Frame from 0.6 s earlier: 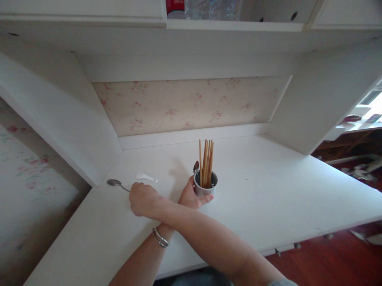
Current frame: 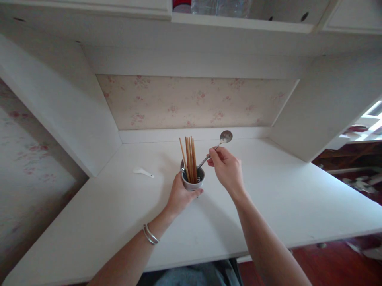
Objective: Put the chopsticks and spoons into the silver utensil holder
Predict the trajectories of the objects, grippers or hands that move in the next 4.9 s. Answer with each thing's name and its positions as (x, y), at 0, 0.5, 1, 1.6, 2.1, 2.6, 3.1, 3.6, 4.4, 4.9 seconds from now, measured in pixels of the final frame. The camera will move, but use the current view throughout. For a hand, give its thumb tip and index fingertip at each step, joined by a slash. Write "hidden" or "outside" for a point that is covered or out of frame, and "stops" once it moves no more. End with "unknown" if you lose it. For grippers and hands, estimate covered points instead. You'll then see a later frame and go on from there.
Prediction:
silver utensil holder: (195, 183) (192, 180) (191, 181) (191, 185) (191, 186) (192, 186) (193, 187) (192, 186) (243, 161) (249, 162)
bunch of wooden chopsticks: (196, 161) (190, 159) (192, 158) (195, 157) (195, 157) (195, 157) (195, 157) (195, 157) (254, 142) (261, 144)
metal spoon: (187, 168) (182, 168) (183, 166) (184, 164) (184, 164) (184, 164) (184, 164) (184, 164) (243, 145) (251, 146)
metal spoon: (216, 148) (201, 161) (201, 162) (202, 162) (202, 162) (202, 162) (202, 162) (202, 162) (261, 146) (268, 148)
white ceramic spoon: (143, 172) (143, 172) (143, 172) (146, 168) (147, 165) (172, 156) (193, 170) (197, 174) (252, 153) (259, 157)
right hand: (213, 150)/(209, 153) (200, 163)/(198, 173) (195, 173)/(195, 163) (192, 176)/(193, 166) (192, 176)/(193, 167) (193, 176)/(193, 167) (192, 179)/(193, 168) (192, 180)/(193, 170) (238, 159)/(244, 153) (243, 164)/(256, 156)

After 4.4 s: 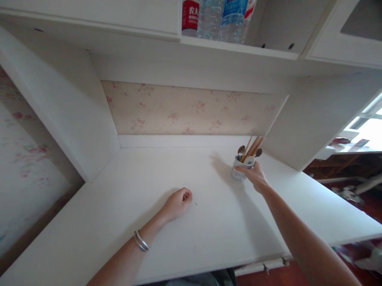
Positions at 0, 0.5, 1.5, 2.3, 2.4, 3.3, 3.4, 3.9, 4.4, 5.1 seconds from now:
metal spoon: (257, 155) (264, 156) stops
left hand: (192, 197)/(192, 197) (192, 199)/(194, 200) (181, 200)/(189, 196) stops
right hand: (236, 166)/(242, 160) (241, 171)/(253, 164) (182, 195)/(181, 202) stops

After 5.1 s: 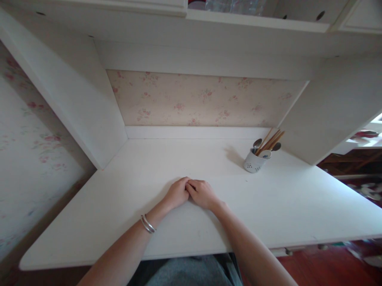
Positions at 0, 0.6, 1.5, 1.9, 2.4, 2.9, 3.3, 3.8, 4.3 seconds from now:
metal spoon: (275, 149) (275, 149) (275, 149) (275, 149) (275, 149) (275, 149) (275, 149) (275, 149) (267, 147)
white ceramic spoon: (265, 155) (265, 155) (265, 155) (265, 155) (265, 155) (265, 155) (265, 155) (265, 155) (257, 154)
left hand: (185, 190)/(193, 186) (185, 190)/(193, 186) (185, 190)/(193, 186) (185, 190)/(193, 186) (185, 190)/(193, 185) (185, 190)/(193, 185) (185, 190)/(193, 186) (191, 187)/(195, 186) (192, 186)/(195, 185)
right hand: (187, 185)/(186, 191) (187, 185)/(187, 191) (187, 185)/(186, 191) (187, 184)/(186, 190) (187, 185)/(186, 190) (187, 185)/(186, 190) (188, 185)/(185, 191) (256, 161)/(270, 164) (239, 159)/(253, 157)

